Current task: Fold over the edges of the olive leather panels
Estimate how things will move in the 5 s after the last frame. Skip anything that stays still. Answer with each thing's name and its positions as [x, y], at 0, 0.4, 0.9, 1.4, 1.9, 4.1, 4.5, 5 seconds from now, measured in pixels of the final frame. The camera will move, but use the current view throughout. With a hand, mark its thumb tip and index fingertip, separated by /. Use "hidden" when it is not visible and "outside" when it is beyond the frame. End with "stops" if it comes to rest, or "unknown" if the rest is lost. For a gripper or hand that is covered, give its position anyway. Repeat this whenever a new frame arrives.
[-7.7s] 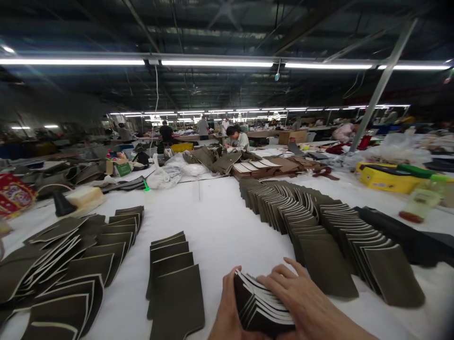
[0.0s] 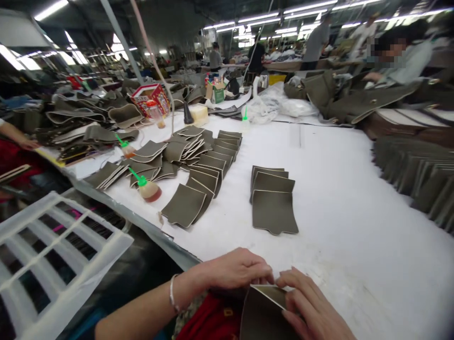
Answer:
olive leather panel: [264, 316] [272, 312] [271, 339] outside outside [386, 235] [368, 246] [368, 246]
olive leather panel: [274, 212] [274, 212] [274, 212] [274, 212] [274, 212] [277, 213] [305, 267] [291, 317]
left hand: [274, 282]/[273, 294] [268, 298]/[272, 301] [266, 310]/[264, 326] [274, 312]/[276, 332] [283, 314]/[276, 331] [260, 201]/[260, 195] [286, 241]/[277, 238] [287, 287]/[280, 295]
right hand: [287, 302]/[282, 308] [289, 285]/[283, 293] [288, 309]/[290, 326] [295, 316]/[300, 339] [289, 319]/[288, 327] [376, 249]/[376, 244] [323, 244]/[317, 246] [304, 293]/[309, 309]

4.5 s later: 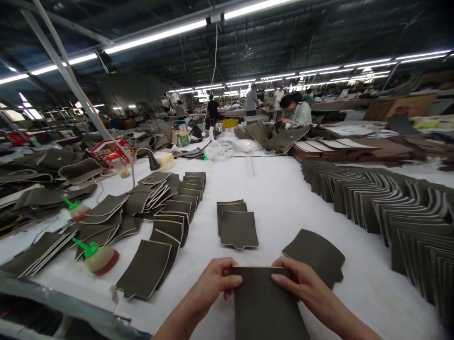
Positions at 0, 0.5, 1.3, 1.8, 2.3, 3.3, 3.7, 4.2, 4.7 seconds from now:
olive leather panel: [266, 304] outside outside outside outside outside outside outside outside
left hand: [243, 279]/[239, 278] [252, 337]/outside outside outside outside [238, 335]/outside [239, 320]/outside outside outside
right hand: [273, 271]/[274, 275] [268, 338]/outside outside outside outside outside outside outside outside

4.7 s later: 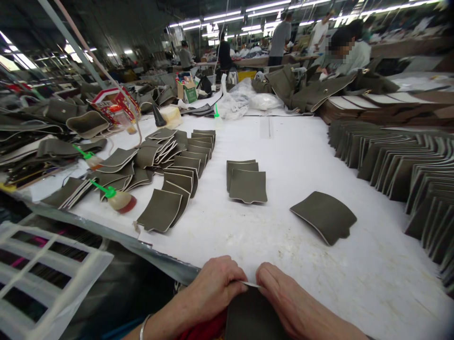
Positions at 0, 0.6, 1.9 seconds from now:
olive leather panel: [252, 315] [256, 316] [262, 312]
right hand: [268, 291]/[262, 300] [258, 291]/[261, 298] [284, 290]/[292, 309]

